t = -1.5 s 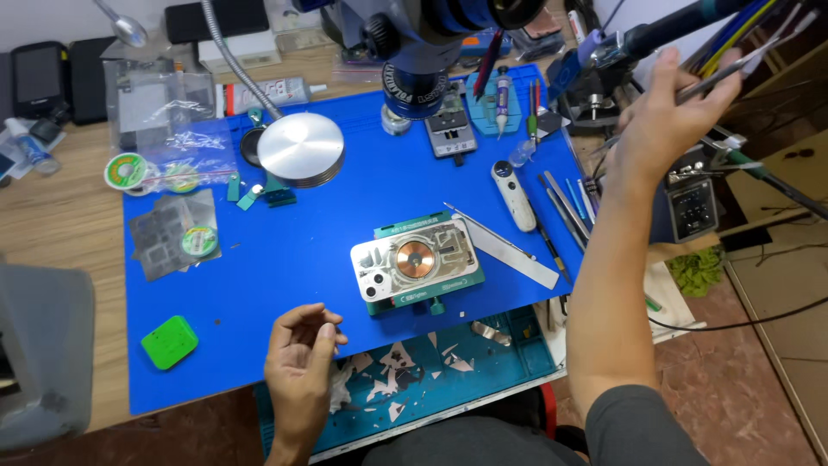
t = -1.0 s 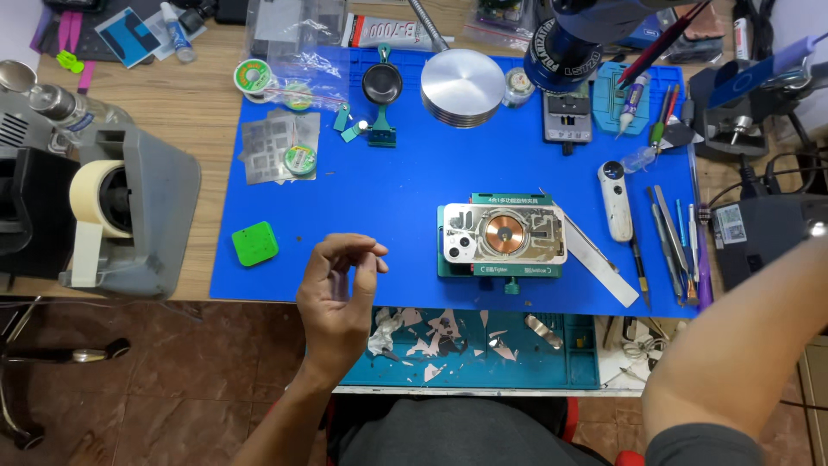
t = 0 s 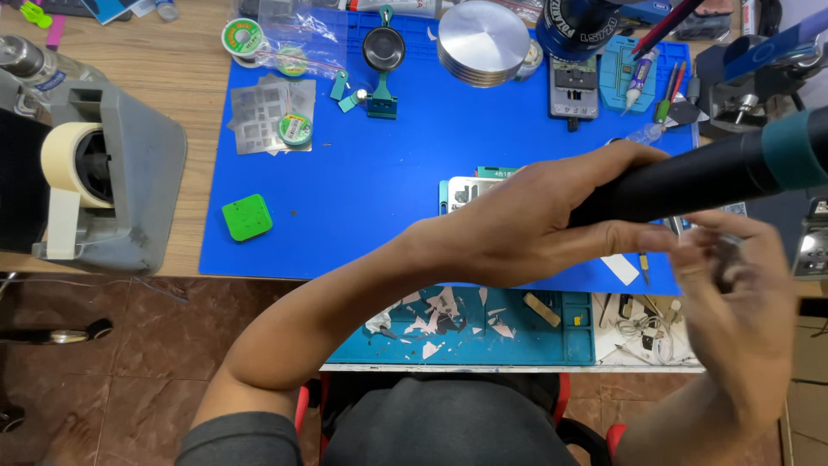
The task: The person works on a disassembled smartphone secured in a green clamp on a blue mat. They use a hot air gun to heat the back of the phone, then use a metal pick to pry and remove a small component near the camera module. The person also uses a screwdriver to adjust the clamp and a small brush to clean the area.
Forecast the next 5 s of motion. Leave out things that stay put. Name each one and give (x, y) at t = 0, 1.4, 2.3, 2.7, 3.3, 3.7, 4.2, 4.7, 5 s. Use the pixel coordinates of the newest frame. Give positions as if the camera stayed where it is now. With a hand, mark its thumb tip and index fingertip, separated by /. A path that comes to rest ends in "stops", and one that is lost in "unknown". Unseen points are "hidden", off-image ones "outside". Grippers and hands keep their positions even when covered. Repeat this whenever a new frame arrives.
black hot air gun with teal band: (705, 177) (672, 144) (672, 153) (662, 160) (655, 153) (652, 156) (649, 148) (641, 145) (653, 152)
thin metal pick: (719, 252) (564, 271) (550, 282) (550, 282) (554, 278) (551, 279) (552, 278) (548, 281) (542, 282)
left hand: (659, 246)/(677, 186) (646, 209)/(647, 163) (652, 216)/(650, 166) (645, 218)/(643, 169) (637, 215)/(635, 162) (636, 219)/(634, 167) (634, 211)/(632, 154) (627, 209)/(626, 153) (636, 212)/(637, 156)
right hand: (686, 248)/(697, 225) (545, 275)/(534, 265) (561, 283)/(526, 263) (553, 284)/(526, 266) (540, 276)/(524, 264) (543, 276)/(525, 262) (532, 277)/(521, 265) stops

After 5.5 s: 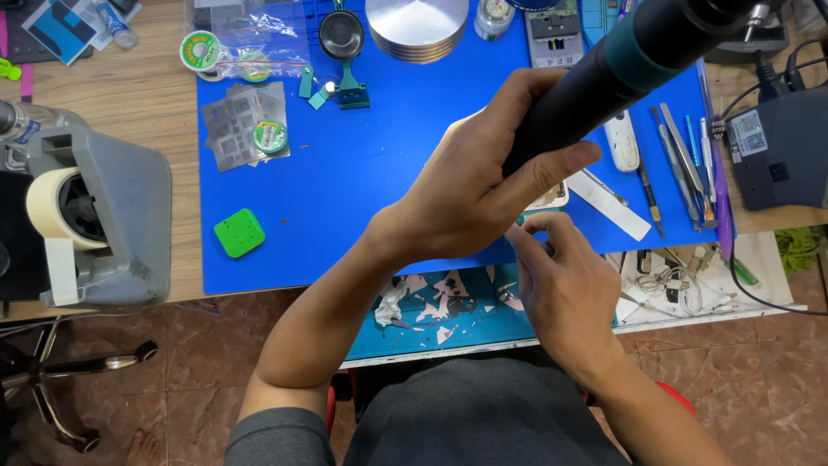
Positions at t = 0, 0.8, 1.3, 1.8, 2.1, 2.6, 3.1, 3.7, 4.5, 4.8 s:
black hot air gun with teal band: (595, 91) (606, 89) (596, 90) (603, 87) (598, 83) (598, 89) (587, 91) (578, 93) (572, 94) (555, 89)
left hand: (588, 162)/(583, 100) (595, 162)/(592, 97) (591, 160)/(589, 100) (596, 160)/(594, 100) (591, 158)/(587, 96) (589, 164)/(589, 99) (584, 164)/(578, 106) (579, 168)/(574, 105) (576, 167)/(569, 105) (560, 163)/(551, 105)
right hand: (528, 236)/(508, 227) (535, 244)/(513, 232) (530, 242)/(507, 230) (525, 250)/(505, 235) (531, 247)/(507, 236) (527, 249)/(501, 228) (521, 251)/(504, 233) (535, 251)/(507, 237) (554, 220)/(507, 214) (554, 232)/(510, 219)

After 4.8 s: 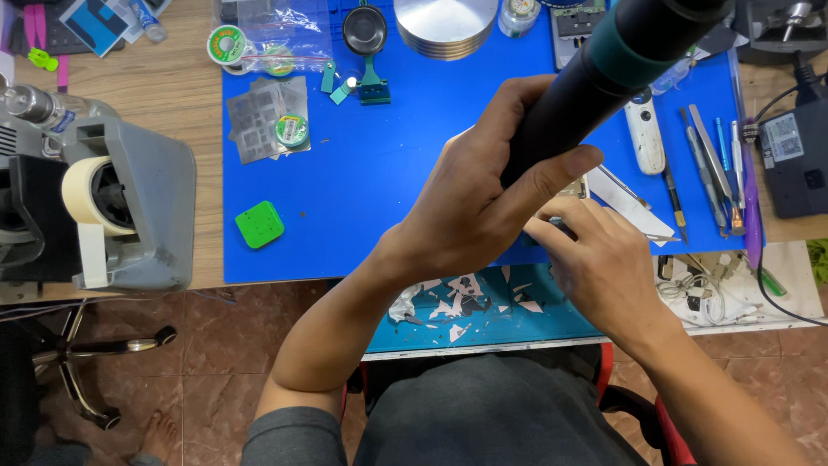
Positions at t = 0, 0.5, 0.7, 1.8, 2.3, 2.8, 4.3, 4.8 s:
black hot air gun with teal band: (586, 88) (580, 82) (591, 84) (591, 87) (591, 84) (587, 96) (579, 110) (591, 110)
thin metal pick: (563, 228) (564, 243) (563, 243) (563, 228) (558, 238) (554, 242) (547, 268) (552, 254)
left hand: (588, 163)/(580, 104) (580, 160)/(572, 101) (591, 161)/(581, 102) (588, 167)/(579, 106) (590, 166)/(582, 104) (589, 172)/(582, 108) (582, 180)/(576, 107) (585, 186)/(582, 111)
right hand: (575, 233)/(530, 219) (556, 240)/(520, 222) (550, 241)/(523, 227) (577, 234)/(532, 221) (561, 236)/(525, 230) (562, 239)/(527, 231) (541, 281)/(515, 239) (558, 266)/(526, 244)

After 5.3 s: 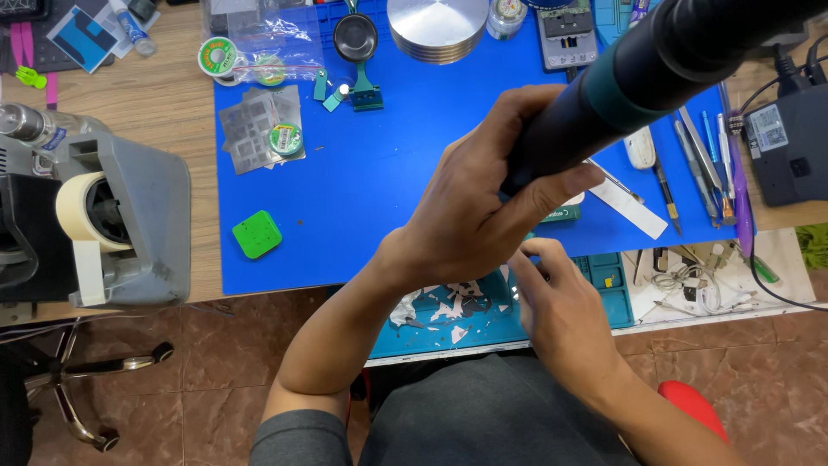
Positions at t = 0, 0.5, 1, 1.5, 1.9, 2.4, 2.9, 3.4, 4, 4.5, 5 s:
black hot air gun with teal band: (590, 116) (586, 119) (627, 131) (621, 132) (747, 138) outside outside outside hidden hidden hidden
thin metal pick: (540, 268) (537, 266) (539, 269) (537, 268) hidden hidden hidden hidden hidden (514, 230) (506, 237)
left hand: (589, 183)/(578, 115) (587, 186)/(578, 115) (615, 201)/(609, 123) (611, 205)/(600, 125) (700, 210)/(706, 118) outside outside outside outside (434, 198)/(421, 133) (452, 219)/(423, 146)
right hand: (531, 284)/(508, 251) (525, 281)/(504, 247) (535, 280)/(522, 267) (521, 277)/(513, 268) (537, 282)/(533, 284) (532, 291)/(494, 233) (481, 283)/(486, 292) (472, 282)/(474, 249) (544, 270)/(509, 232) (533, 260)/(503, 219) (522, 269)/(502, 223)

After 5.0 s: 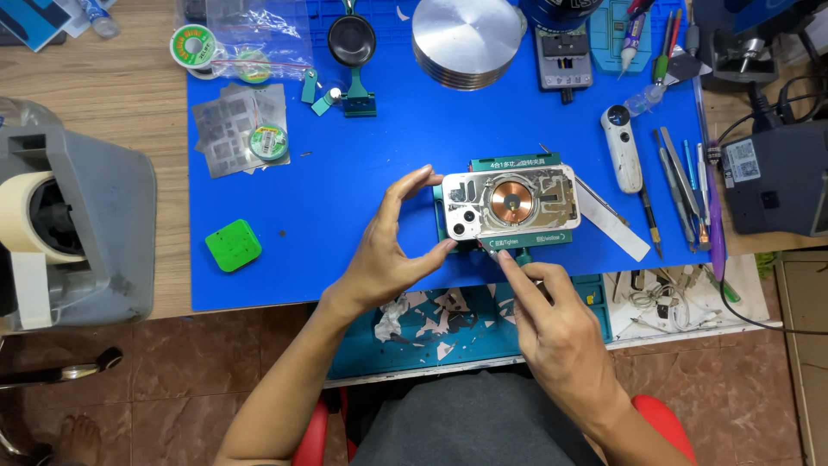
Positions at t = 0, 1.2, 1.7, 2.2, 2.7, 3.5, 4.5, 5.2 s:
thin metal pick: (507, 264) (517, 251) (513, 248) (508, 255) (505, 257) (512, 249) (506, 253) (506, 256)
right hand: (521, 297)/(505, 251) (573, 278)/(513, 242) (560, 264)/(510, 234) (546, 282)/(508, 243) (534, 287)/(506, 249) (557, 272)/(512, 241) (545, 280)/(510, 244) (530, 302)/(508, 246)

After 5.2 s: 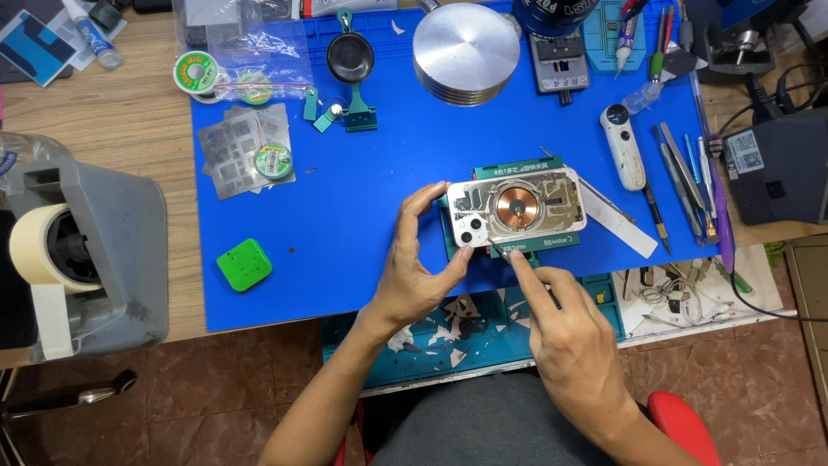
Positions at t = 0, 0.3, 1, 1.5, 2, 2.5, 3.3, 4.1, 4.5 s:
right hand: (541, 306)/(516, 252) (545, 300)/(519, 253) (548, 305)/(513, 251) (542, 300)/(511, 250) (537, 297)/(512, 249) (539, 300)/(512, 250) (525, 295)/(510, 248) (541, 302)/(513, 251) (528, 296)/(512, 249)

